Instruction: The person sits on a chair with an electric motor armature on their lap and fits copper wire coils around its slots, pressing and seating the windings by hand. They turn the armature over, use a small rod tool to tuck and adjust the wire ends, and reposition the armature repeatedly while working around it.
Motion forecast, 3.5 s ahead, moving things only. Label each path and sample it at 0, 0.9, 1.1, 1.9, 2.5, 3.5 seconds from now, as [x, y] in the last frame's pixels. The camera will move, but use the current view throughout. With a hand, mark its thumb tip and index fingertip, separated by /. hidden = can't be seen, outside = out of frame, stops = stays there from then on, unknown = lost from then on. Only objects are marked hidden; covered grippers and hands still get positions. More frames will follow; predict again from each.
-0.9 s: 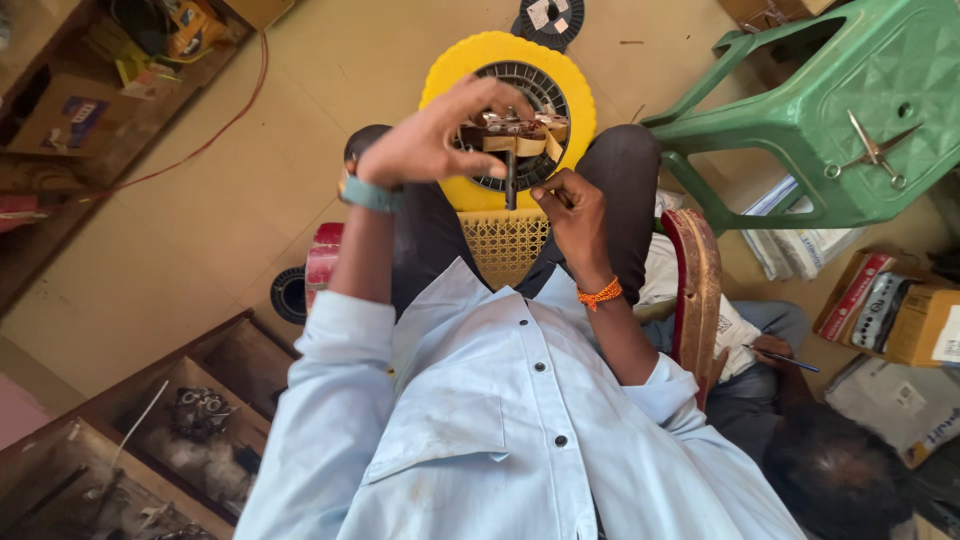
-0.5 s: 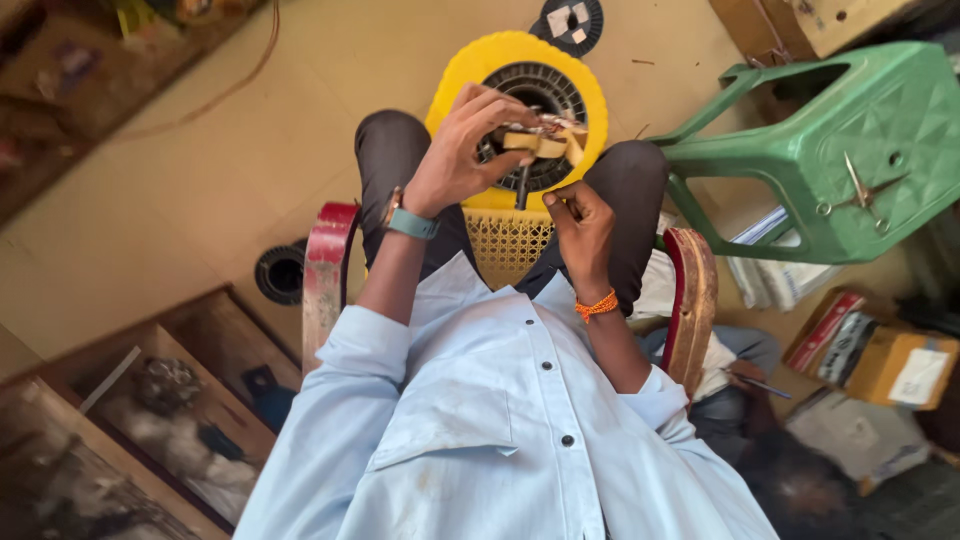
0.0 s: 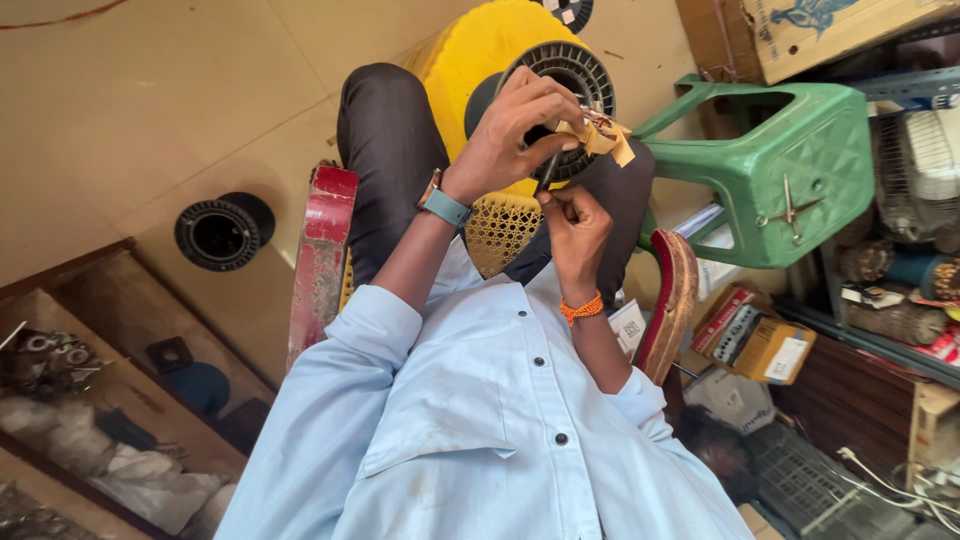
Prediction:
copper-wound motor armature: [578, 133] [580, 132] [575, 134] [558, 132] stops
left hand: [576, 147]/[577, 126] [566, 162]/[589, 121] [567, 172]/[599, 110] [554, 155]/[580, 125] [532, 156]/[559, 116] [542, 156]/[558, 110]
right hand: [543, 195]/[549, 203] [541, 205]/[540, 205] [550, 202]/[546, 210] [550, 199]/[545, 209] [587, 190]/[617, 153] [567, 149]/[591, 118]

